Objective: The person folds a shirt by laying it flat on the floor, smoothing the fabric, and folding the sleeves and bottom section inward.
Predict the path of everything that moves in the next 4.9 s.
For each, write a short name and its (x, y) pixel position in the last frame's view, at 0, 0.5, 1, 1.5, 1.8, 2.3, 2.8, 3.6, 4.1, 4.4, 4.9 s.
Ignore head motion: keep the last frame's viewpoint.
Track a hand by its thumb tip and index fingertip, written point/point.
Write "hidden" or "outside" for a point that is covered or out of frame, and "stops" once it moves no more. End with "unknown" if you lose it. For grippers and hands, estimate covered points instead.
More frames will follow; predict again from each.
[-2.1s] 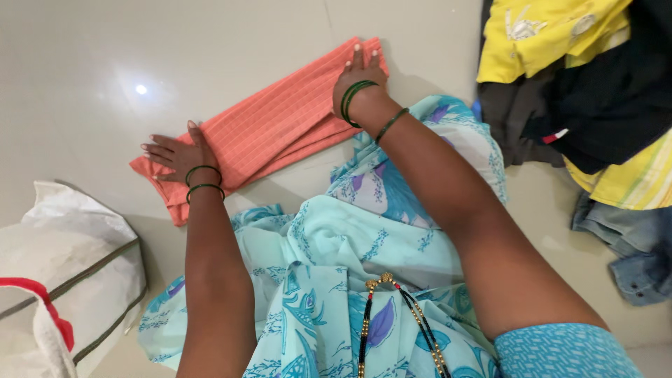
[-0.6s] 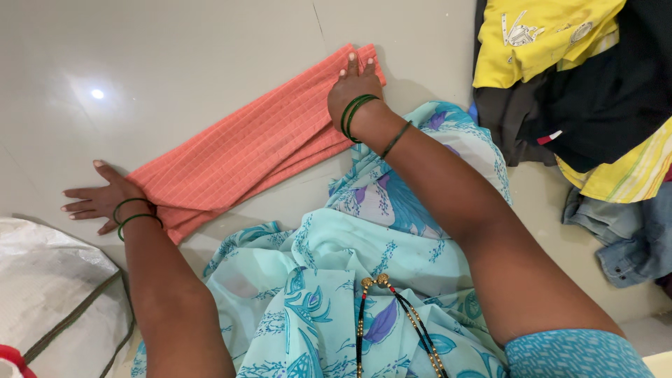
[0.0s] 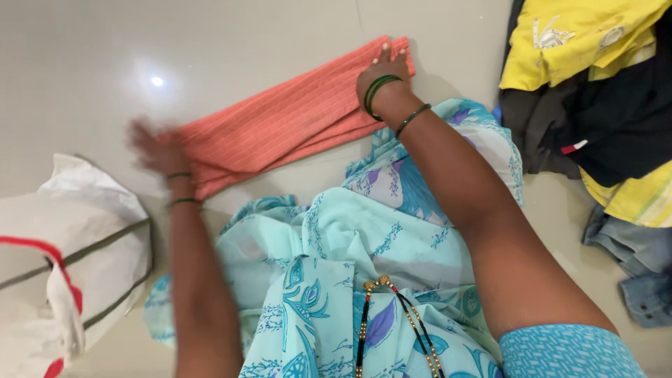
coral checked shirt: (289, 118) (289, 121) (289, 118) (283, 116) (283, 111) (294, 122) (289, 115) (288, 109) (278, 141) stops
left hand: (180, 124)/(145, 124) (294, 125)/(262, 99) (214, 141)/(180, 128) (204, 142)/(171, 133) (212, 144)/(176, 138) (299, 164)/(266, 140) (298, 162)/(263, 138) (294, 160)/(260, 136) (294, 174)/(264, 150) (296, 180)/(264, 156) (310, 213)/(297, 205)
right hand: (378, 104)/(374, 77) (377, 101)/(377, 75) (379, 101)/(386, 69) (374, 103)/(386, 55) (366, 86)/(378, 38) (315, 147)/(309, 103) (352, 72)/(374, 18) (387, 51)/(418, 18) (304, 140)/(295, 101) (328, 111)/(338, 67) (327, 112)/(338, 66)

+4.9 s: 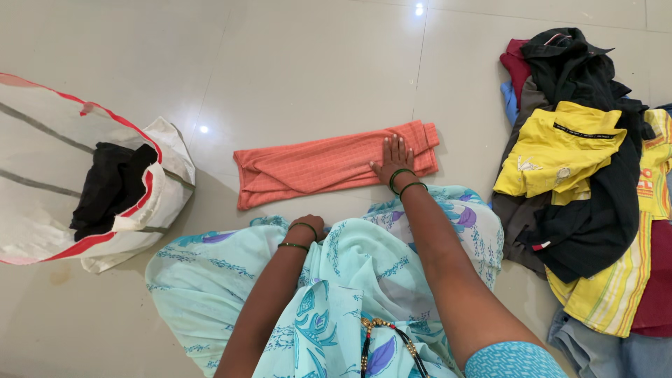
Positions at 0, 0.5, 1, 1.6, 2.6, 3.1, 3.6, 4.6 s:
coral checked shirt: (336, 164) (336, 164) (336, 164) (336, 164) (336, 164) (336, 164) (339, 136) (341, 120)
left hand: (330, 235)/(319, 228) (323, 230)/(319, 230) (306, 241)/(304, 237) (336, 239)/(332, 240) (332, 191)/(318, 168) (330, 194)/(324, 175) (320, 164)/(316, 151) (327, 158)/(312, 139)
right hand: (371, 163)/(387, 137) (369, 164)/(386, 139) (370, 165)/(387, 139) (371, 163)/(387, 137) (373, 162)/(389, 134) (379, 162)/(393, 135) (378, 145)/(392, 121) (386, 116)/(403, 95)

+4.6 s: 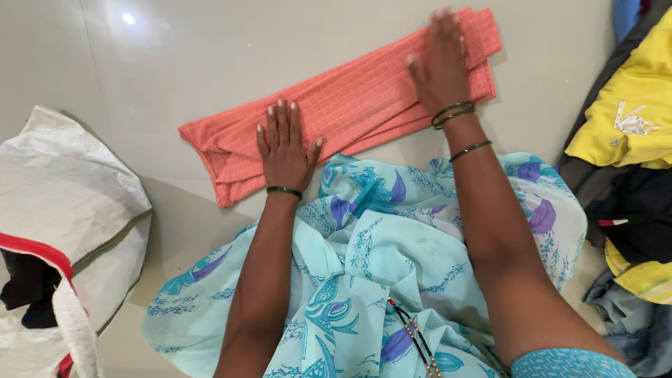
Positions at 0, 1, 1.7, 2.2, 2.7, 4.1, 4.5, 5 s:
coral checked shirt: (346, 108) (325, 111) (274, 128) (278, 128) (259, 128) (268, 128) (266, 128) (262, 132)
left hand: (321, 137)/(291, 105) (353, 170)/(342, 130) (352, 170)/(341, 131) (353, 170)/(342, 131) (372, 178)/(355, 125) (358, 177)/(362, 137) (356, 175)/(362, 137) (350, 162)/(349, 140)
right hand: (410, 54)/(441, 10) (441, 81)/(482, 55) (401, 74)/(421, 44) (352, 120)/(369, 66) (358, 100)/(362, 70) (353, 117)/(371, 66) (358, 111)/(378, 59) (356, 128)/(345, 86)

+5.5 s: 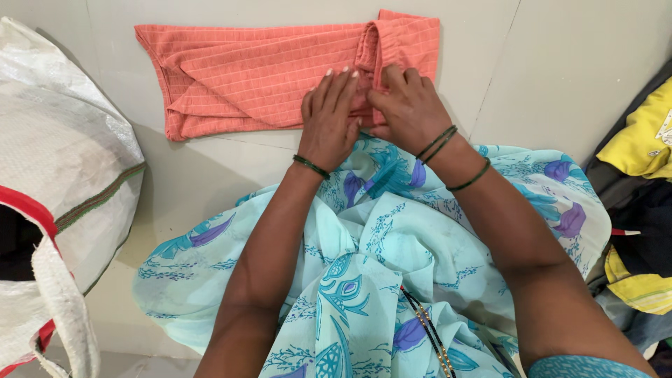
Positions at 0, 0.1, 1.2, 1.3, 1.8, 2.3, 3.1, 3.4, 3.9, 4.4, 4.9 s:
coral checked shirt: (291, 77) (294, 77) (292, 78) (292, 78) (291, 81) (291, 78) (290, 74) (289, 72) (286, 74) (289, 72) (315, 70)
left hand: (357, 121)/(354, 74) (358, 124)/(358, 78) (368, 133)/(366, 80) (368, 137)/(371, 86) (367, 137)/(374, 98) (376, 141)/(374, 99) (375, 130)/(377, 95) (375, 136)/(382, 107) (364, 121)/(349, 74) (367, 156)/(351, 81) (368, 141)/(337, 71)
right hand: (376, 128)/(373, 97) (380, 108)/(382, 89) (431, 86)/(417, 87) (425, 81)/(410, 74) (426, 104)/(416, 106) (389, 108)/(387, 79) (378, 89)/(386, 36) (384, 89)/(389, 40) (401, 64)/(419, 11) (405, 91)/(392, 69) (524, 44)/(493, 40)

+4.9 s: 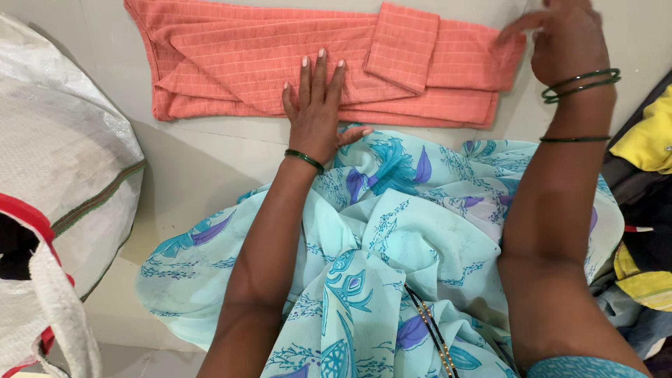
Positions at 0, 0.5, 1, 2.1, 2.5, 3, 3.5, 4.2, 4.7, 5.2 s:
coral checked shirt: (320, 63) (323, 64) (324, 66) (345, 65) (374, 68) (335, 75) (332, 72) (331, 70) (332, 75) (344, 68)
left hand: (374, 138)/(343, 64) (369, 131)/(370, 101) (368, 130)/(371, 101) (371, 117)/(352, 66) (386, 137)/(374, 83) (387, 139)/(374, 85) (384, 144)/(377, 85) (383, 143)/(377, 84) (378, 130)/(355, 72) (285, 68)/(208, 65)
right hand: (539, 40)/(507, 35) (383, 78)/(372, 59) (508, 72)/(539, 60) (495, 59)/(532, 17) (511, 58)/(554, 15) (471, 61)/(484, 25) (427, 53)/(439, 29) (391, 58)/(415, 4) (484, 48)/(509, 24) (452, 79)/(484, 65)

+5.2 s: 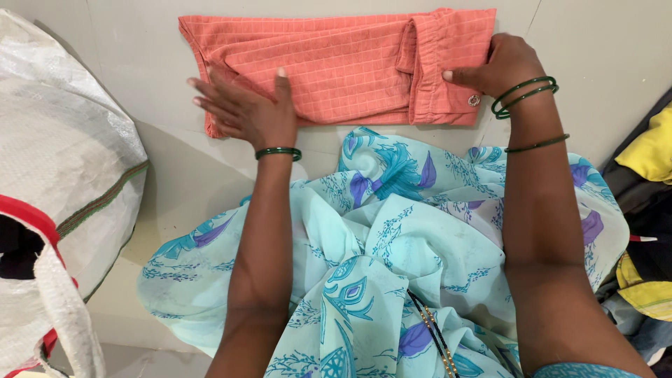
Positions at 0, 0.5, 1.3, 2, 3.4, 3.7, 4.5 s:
coral checked shirt: (341, 70) (386, 60) (352, 72) (309, 74) (290, 58) stops
left hand: (284, 71)/(209, 70) (284, 73)/(231, 66) (362, 105)/(336, 61) (384, 143)/(402, 97) (370, 112)/(366, 90) (363, 128)/(365, 103) (353, 116)/(365, 85)
right hand: (451, 80)/(483, 65) (501, 51)/(513, 46) (461, 64)/(485, 49) (412, 83)/(410, 40) (382, 197)/(358, 177) (392, 224)/(377, 205) (369, 184)/(374, 178)

